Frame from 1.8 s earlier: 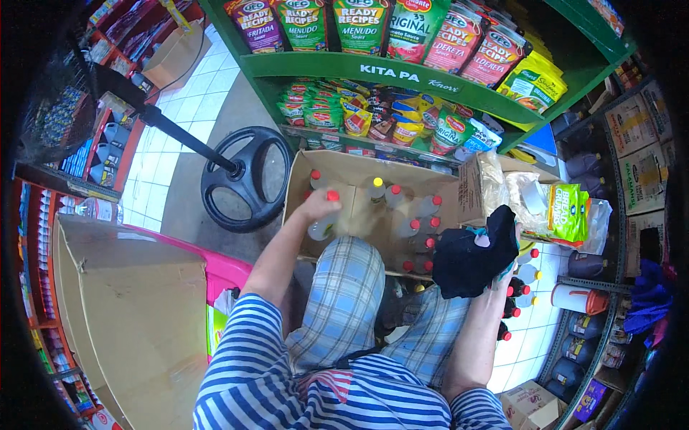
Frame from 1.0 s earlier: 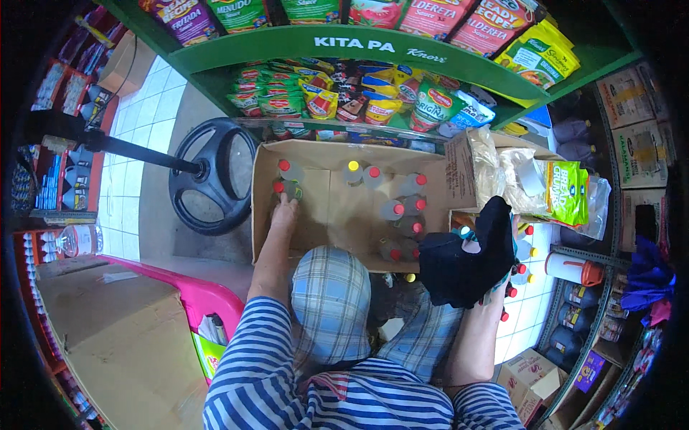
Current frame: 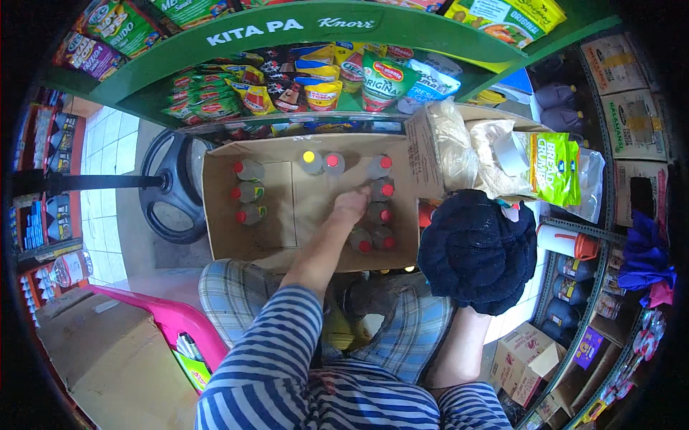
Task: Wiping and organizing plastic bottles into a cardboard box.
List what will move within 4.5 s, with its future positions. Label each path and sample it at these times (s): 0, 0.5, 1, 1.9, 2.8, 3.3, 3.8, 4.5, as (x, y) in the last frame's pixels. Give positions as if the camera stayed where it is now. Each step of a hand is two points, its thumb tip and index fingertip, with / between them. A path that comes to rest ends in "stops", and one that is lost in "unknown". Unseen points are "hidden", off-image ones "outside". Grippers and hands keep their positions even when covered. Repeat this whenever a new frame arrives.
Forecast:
dark cloth with teal trim: (476, 252) (474, 251) (469, 251) (402, 286) (394, 251) (389, 271) (386, 274) (424, 229)
clear red-capped bottle: (360, 200) (338, 213) (264, 198) (404, 273) (374, 242) (367, 249) (365, 247) (378, 265)
left hand: (363, 209)/(366, 193) (325, 226)/(325, 210) (267, 182)/(258, 186) (349, 291)/(361, 227) (390, 217)/(378, 186) (363, 209)/(368, 197) (394, 247)/(375, 207) (398, 294)/(396, 263)
right hand: (509, 224)/(510, 205) (498, 224)/(511, 206) (508, 216)/(478, 201) (467, 206)/(421, 192) (421, 198)/(411, 191) (409, 205)/(391, 203) (407, 207)/(393, 206) (469, 194)/(447, 183)

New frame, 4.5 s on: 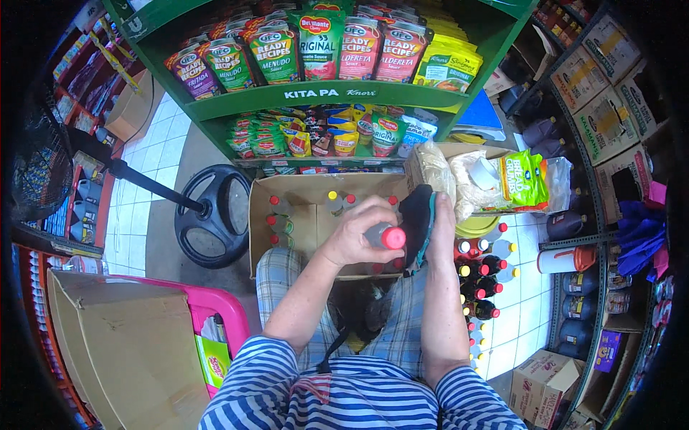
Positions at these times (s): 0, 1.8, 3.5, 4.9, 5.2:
dark cloth with teal trim: (417, 224) (440, 234) (391, 249) (384, 230) (395, 229)
clear red-capped bottle: (383, 236) (275, 268) hidden hidden hidden
clear red-capped bottle: (384, 218) (384, 218) (398, 202) (312, 209) (300, 209)
left hand: (398, 254)/(394, 225) (278, 266)/(280, 264) (414, 191)/(406, 180) (315, 206)/(309, 193) (299, 214)/(297, 201)
right hand: (444, 193)/(429, 190) (444, 205)/(448, 206) (416, 201)/(418, 190) (402, 190)/(394, 208) (411, 201)/(409, 218)

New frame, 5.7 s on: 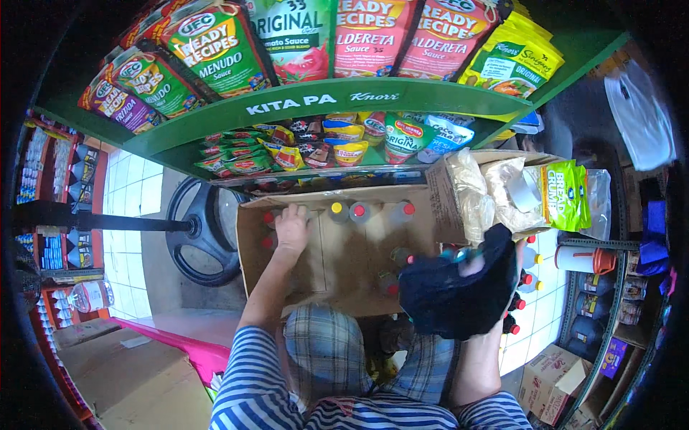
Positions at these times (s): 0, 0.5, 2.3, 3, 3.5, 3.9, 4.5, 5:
dark cloth with teal trim: (461, 288) (481, 278) (403, 288) (419, 316) (413, 282) (408, 282) (484, 258) (477, 259)
clear red-capped bottle: (402, 213) (407, 206) (462, 361) (434, 353) (311, 266) (298, 239) stops
left hand: (308, 221)/(304, 210) (407, 218)/(407, 204) (440, 305)/(411, 299) (453, 318)/(456, 308) (328, 237)/(316, 215) (302, 245)/(304, 236) (319, 232)/(327, 216) (400, 262)/(400, 256)
right hand: (518, 245)/(489, 235) (534, 252)/(513, 241) (467, 226)/(418, 215) (428, 252)/(411, 244) (435, 243)/(417, 243) (428, 251)/(412, 255) (539, 248)/(518, 220) (528, 244)/(510, 226)

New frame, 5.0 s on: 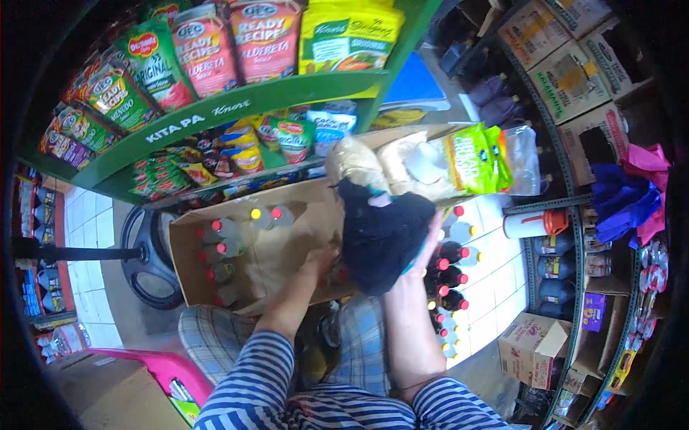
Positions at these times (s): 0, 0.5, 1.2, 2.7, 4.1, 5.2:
dark cloth with teal trim: (383, 236) (362, 226) (299, 302) (340, 310) (349, 281) hidden
clear red-capped bottle: (337, 256) (284, 258) (304, 386) (216, 252) (234, 266) (234, 266)
clear red-capped bottle: (281, 217) (281, 217) (281, 217) (281, 217) (287, 214) (324, 249)
left hand: (334, 256)/(335, 251) (294, 249)/(287, 230) (271, 359)/(269, 335) (210, 236)/(211, 225) (292, 218)/(296, 209) (340, 280)/(328, 263)
right hand: (440, 213)/(413, 197) (416, 204)/(379, 185) (313, 243)/(285, 245) (370, 251)/(341, 250) (398, 224)/(361, 221) (359, 246)/(352, 225)

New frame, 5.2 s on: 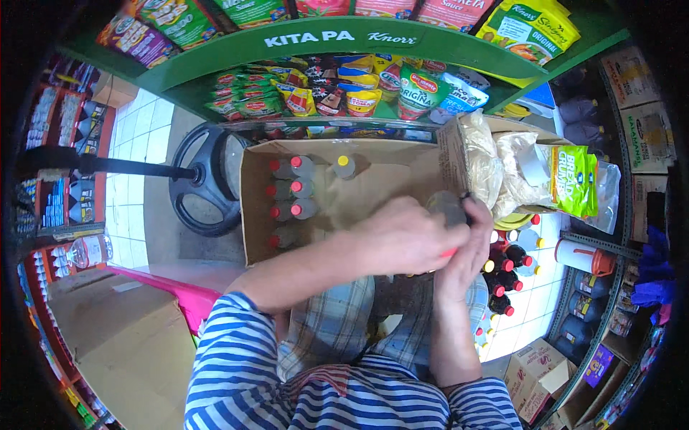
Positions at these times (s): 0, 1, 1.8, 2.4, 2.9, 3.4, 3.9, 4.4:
dark cloth with teal trim: hidden (441, 252) (447, 259) (462, 246) (433, 272) (453, 248) (454, 252) (460, 246)
clear red-capped bottle: (446, 220) (305, 236) (301, 242) stops
clear red-capped bottle: (387, 243) (387, 243) (387, 243) (377, 209) (432, 243) (348, 209) (321, 171) (321, 168)
left hand: (447, 256)/(444, 236) (319, 237)/(318, 228) (384, 246)/(402, 242) (377, 215)/(371, 201) (434, 250)/(445, 203) (323, 209)/(323, 186) (321, 178)/(319, 162) (327, 182)/(327, 163)
right hand: (478, 227)/(469, 203) (474, 210)/(466, 201) (485, 218)/(472, 208) (513, 217)/(492, 207) (500, 206)/(471, 196) (510, 210)/(475, 201) (510, 216)/(475, 207) (520, 211)/(482, 204)

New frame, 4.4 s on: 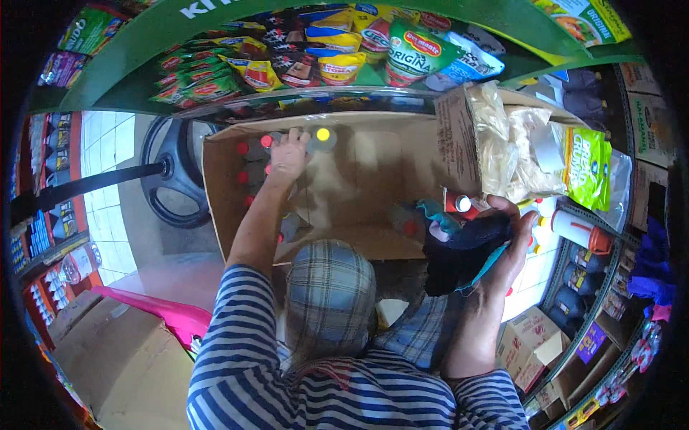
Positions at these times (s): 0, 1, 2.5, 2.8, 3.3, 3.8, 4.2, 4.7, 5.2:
dark cloth with teal trim: (465, 249) (465, 266) (410, 301) (412, 286) (457, 266) (454, 259) (454, 261) (451, 246) (518, 280)
clear red-capped bottle: (405, 221) (388, 223) (439, 289) (391, 224) (325, 185) (304, 168) (304, 167) (311, 177) hidden
left hand: (307, 158)/(305, 138) (381, 229)/(393, 225) (358, 310)/(322, 235) (303, 202)/(303, 179) (324, 187)/(317, 169) (299, 179)/(299, 164) (305, 179)/(306, 156) (285, 176)/(264, 152) (227, 258)/(203, 225)
right hand: (536, 215)/(493, 200) (539, 232)/(499, 218) (481, 210)/(437, 207) (472, 211)/(420, 195) (525, 222)/(490, 200) (524, 218)/(484, 197) (527, 221)/(489, 200) (510, 209)/(481, 194) (569, 288)/(564, 261)

